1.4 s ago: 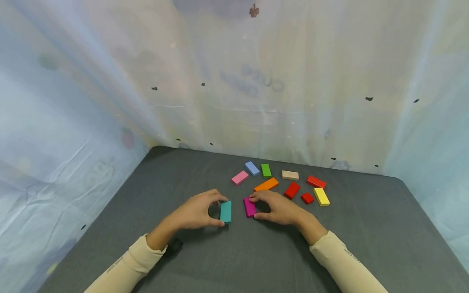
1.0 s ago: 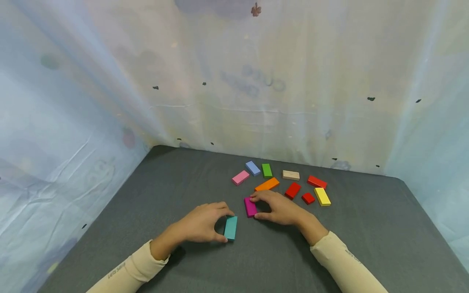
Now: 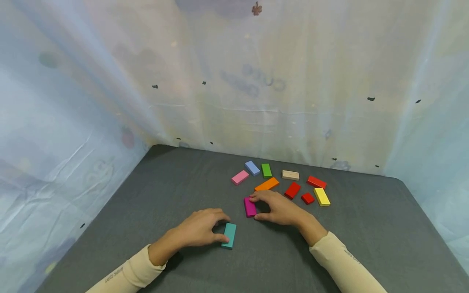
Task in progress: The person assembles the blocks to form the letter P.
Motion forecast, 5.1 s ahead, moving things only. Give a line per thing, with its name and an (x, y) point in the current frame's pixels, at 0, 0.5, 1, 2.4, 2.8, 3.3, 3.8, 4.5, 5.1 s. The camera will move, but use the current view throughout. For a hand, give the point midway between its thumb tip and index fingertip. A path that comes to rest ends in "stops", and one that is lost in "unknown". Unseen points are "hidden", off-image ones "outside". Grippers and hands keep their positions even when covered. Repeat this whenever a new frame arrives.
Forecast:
magenta block: (250, 208) (250, 207) (249, 205) (234, 214) stops
right hand: (249, 210) (249, 210) (248, 207) (232, 215) (232, 218) (232, 220) (232, 220) (232, 220) (240, 198)

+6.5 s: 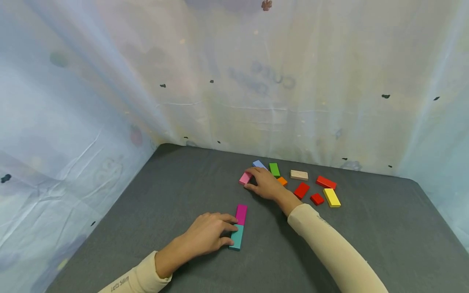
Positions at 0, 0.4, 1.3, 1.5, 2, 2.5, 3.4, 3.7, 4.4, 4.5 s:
teal block: (237, 237) (237, 237) (237, 237) (237, 237) (237, 237) (237, 237) (236, 239) (237, 241) (234, 247) (234, 246)
light pink block: (245, 178) (245, 178) (245, 183) (244, 186) (243, 194) (243, 198) (245, 200) (244, 201) stops
left hand: (233, 238) (233, 238) (233, 238) (233, 238) (233, 238) (233, 238) (239, 227) (239, 229) (237, 235) (237, 235)
right hand: (242, 179) (242, 179) (241, 183) (241, 186) (239, 195) (240, 199) (243, 198) (242, 199) (241, 204) (241, 204)

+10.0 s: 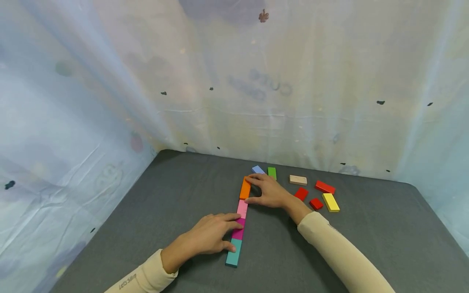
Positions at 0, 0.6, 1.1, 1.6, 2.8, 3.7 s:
right hand: (242, 190) (243, 191) (242, 193) (241, 194) (252, 181) (253, 173)

